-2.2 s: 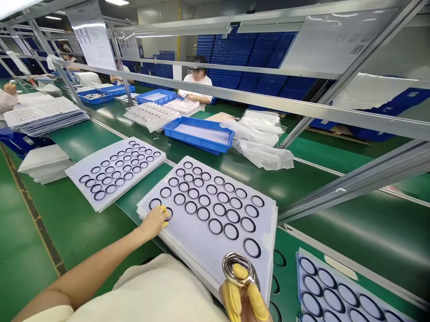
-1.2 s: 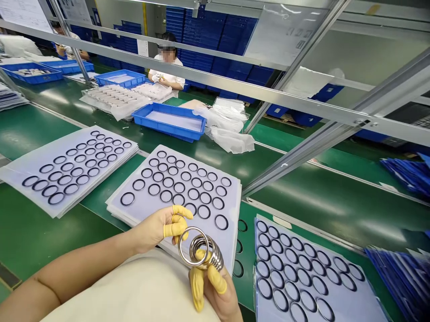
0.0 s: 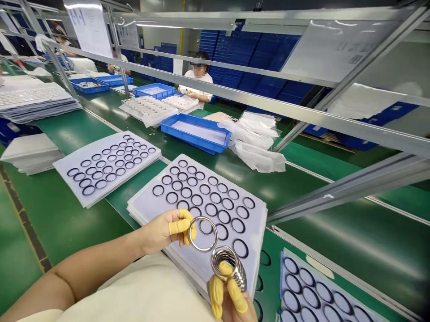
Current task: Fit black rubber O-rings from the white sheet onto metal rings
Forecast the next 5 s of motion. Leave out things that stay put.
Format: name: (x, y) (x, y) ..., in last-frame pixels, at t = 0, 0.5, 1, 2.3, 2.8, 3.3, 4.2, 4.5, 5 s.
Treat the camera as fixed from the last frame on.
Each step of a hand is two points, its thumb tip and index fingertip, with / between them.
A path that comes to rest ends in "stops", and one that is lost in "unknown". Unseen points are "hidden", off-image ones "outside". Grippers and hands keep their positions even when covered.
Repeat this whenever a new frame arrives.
stack of shiny metal rings: (228, 267) (230, 268) (217, 272) (220, 273) (229, 280) (226, 279) (230, 288) (229, 286) (227, 283)
metal ring with black rim: (203, 233) (220, 256) hidden hidden hidden hidden hidden hidden hidden
left hand: (193, 220)/(189, 227) (211, 237)/(204, 244) (212, 258)/(223, 240) (203, 280)/(186, 290) (206, 279)/(200, 301) (213, 252)/(209, 288) (228, 291)/(220, 285) (228, 288)/(212, 284) (219, 274)/(219, 289)
right hand: (232, 280)/(221, 287) (231, 282)/(209, 275) unknown

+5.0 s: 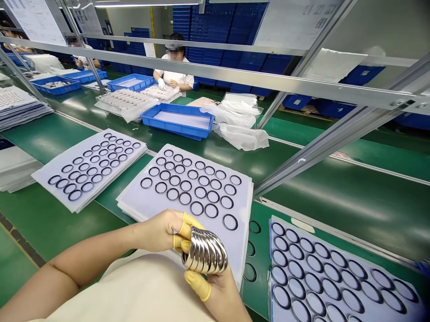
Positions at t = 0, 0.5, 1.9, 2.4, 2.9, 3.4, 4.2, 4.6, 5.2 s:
stack of shiny metal rings: (206, 251) (205, 258) (219, 253) (217, 251) (220, 253) (214, 257) (209, 264) (213, 276) (220, 275)
left hand: (197, 245)/(200, 258) (196, 244)/(205, 260) (173, 287)/(199, 280) (176, 285)/(198, 276) (190, 285)/(203, 272) (209, 243)/(203, 262) (201, 252)/(202, 270) (198, 259)/(201, 273) (193, 320)/(210, 315)
right hand: (188, 271)/(181, 260) (189, 297)/(177, 259) (189, 309)/(196, 234) (200, 300)/(203, 223) (213, 294)/(205, 218) (192, 287)/(201, 227) (194, 288)/(184, 266) (199, 317)/(183, 277) (184, 306)/(185, 248)

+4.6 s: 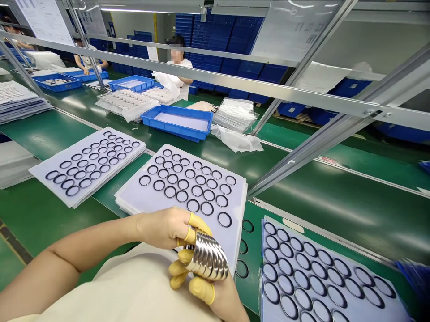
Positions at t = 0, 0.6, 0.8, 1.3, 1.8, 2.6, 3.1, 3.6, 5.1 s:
stack of shiny metal rings: (208, 257) (214, 255) (217, 258) (207, 255) (207, 245) (218, 232) (209, 211) (216, 226) outside
left hand: (195, 243)/(197, 256) (190, 290)/(204, 290) (188, 279)/(203, 283) (200, 246)/(199, 263) (204, 244)/(194, 253) (206, 225)/(205, 226) (209, 213)/(206, 208) (207, 220)/(200, 216) (201, 225)/(198, 223)
right hand: (195, 288)/(181, 257) (182, 282)/(183, 233) (189, 293)/(192, 235) (190, 289)/(194, 222) (204, 263)/(199, 219) (230, 237)/(218, 229) (209, 217)/(206, 208) (226, 232)/(218, 228) outside

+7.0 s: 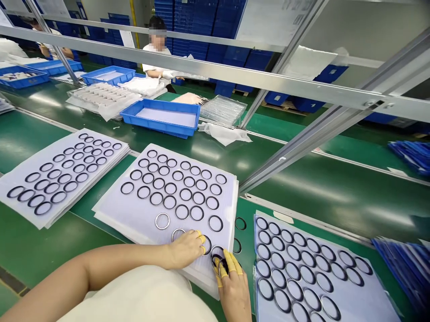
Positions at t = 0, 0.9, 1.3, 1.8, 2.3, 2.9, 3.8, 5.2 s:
stack of shiny metal rings: (220, 260) (208, 248) (204, 252) (214, 255) (181, 231) (189, 232) hidden hidden
metal ring with black rim: (163, 221) (163, 221) (163, 221) (163, 221) (160, 222) (147, 217) (141, 222) (141, 219)
metal ring with black rim: (204, 245) (187, 244) (186, 238) (186, 242) hidden hidden hidden hidden
left hand: (199, 251)/(199, 253) (182, 233)/(183, 235) (185, 250)/(183, 249) (180, 245)/(181, 242) (160, 231)/(160, 230) (152, 220)/(153, 222) (142, 233)/(145, 230) (186, 260)/(196, 239)
right hand: (222, 269)/(216, 262) (206, 253)/(205, 245) (202, 256)/(201, 250) (210, 256)/(206, 248) (180, 239)/(175, 234) (184, 232)/(181, 228) (159, 235)/(154, 233) (202, 260)/(208, 243)

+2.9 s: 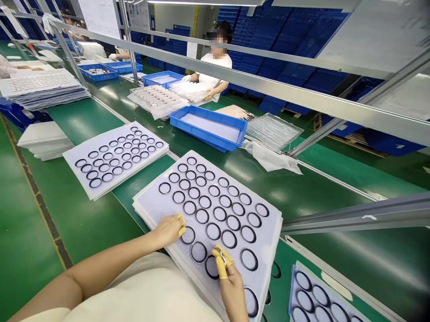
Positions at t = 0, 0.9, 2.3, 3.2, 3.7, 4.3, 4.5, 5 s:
metal ring with black rim: (249, 259) (249, 259) (249, 259) (249, 259) (249, 259) (256, 262) (259, 288) (252, 308)
metal ring with black rim: (229, 239) (229, 239) (229, 239) (229, 239) (229, 239) (237, 244) (237, 257) (232, 315)
left hand: (183, 228)/(183, 230) (171, 237)/(174, 236) (213, 287)/(226, 269) (191, 264)/(204, 239) (191, 255)/(201, 233) (235, 249)/(236, 249) (241, 253)/(244, 251) (259, 316)/(232, 304)
right hand: (217, 257)/(212, 249) (188, 247)/(183, 242) (229, 294)/(239, 278) (226, 294)/(238, 277) (228, 282)/(235, 267) (262, 277)/(256, 272) (283, 309)/(267, 297) outside/(265, 313)

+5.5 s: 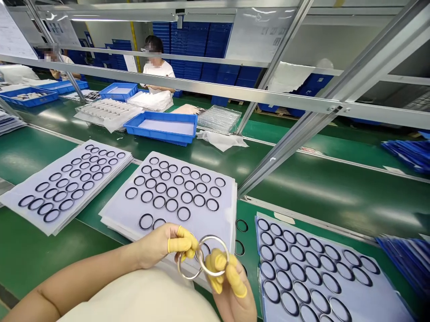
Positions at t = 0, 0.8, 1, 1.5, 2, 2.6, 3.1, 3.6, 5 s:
metal ring with black rim: (189, 262) (199, 255) (200, 260) hidden hidden hidden hidden hidden hidden
metal ring with black rim: (183, 214) (183, 214) (183, 214) (184, 214) (197, 223) (204, 258) hidden hidden hidden
metal ring with black rim: (171, 205) (171, 205) (171, 205) (171, 205) (171, 205) (171, 205) (174, 208) (192, 221) hidden
metal ring with black rim: (159, 202) (159, 202) (159, 202) (159, 202) (159, 202) (159, 202) (159, 202) (159, 202) (179, 205)
small bunch of metal rings: hidden hidden hidden (215, 259) (226, 255) (216, 254) (217, 255) (218, 247) (212, 247)
left hand: (195, 245)/(192, 252) (186, 239)/(197, 229) (189, 243)/(198, 232) (184, 218)/(187, 216) (190, 213)/(191, 211) (196, 238)/(196, 229) (178, 211)/(181, 209) (187, 209)/(187, 208) (173, 204)/(172, 208)
right hand: (230, 264)/(220, 270) (221, 268)/(212, 276) (222, 273)/(212, 276) (225, 264)/(217, 265) (231, 261)/(221, 251) (218, 272)/(207, 266) (227, 264)/(218, 261) (222, 254)/(214, 251) (216, 255)/(209, 252)

